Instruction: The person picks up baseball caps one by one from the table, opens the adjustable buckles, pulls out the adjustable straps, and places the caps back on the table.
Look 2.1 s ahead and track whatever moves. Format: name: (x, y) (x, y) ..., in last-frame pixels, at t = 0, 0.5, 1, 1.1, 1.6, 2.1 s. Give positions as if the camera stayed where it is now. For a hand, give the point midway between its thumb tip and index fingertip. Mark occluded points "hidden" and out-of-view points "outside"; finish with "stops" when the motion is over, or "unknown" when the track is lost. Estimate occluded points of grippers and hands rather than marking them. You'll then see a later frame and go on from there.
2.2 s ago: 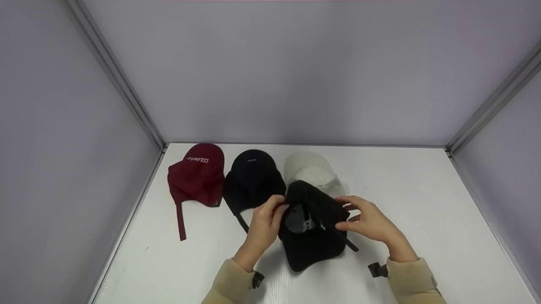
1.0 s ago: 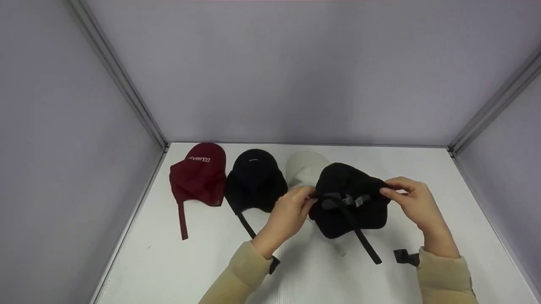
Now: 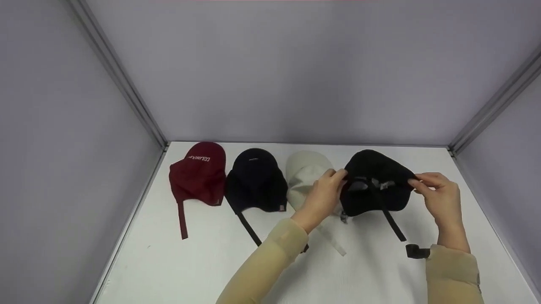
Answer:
left hand: (346, 178) (354, 189) (357, 205) (357, 204) (361, 207) (355, 209)
right hand: (411, 178) (418, 191) (417, 200) (416, 198) (415, 193) (407, 188)

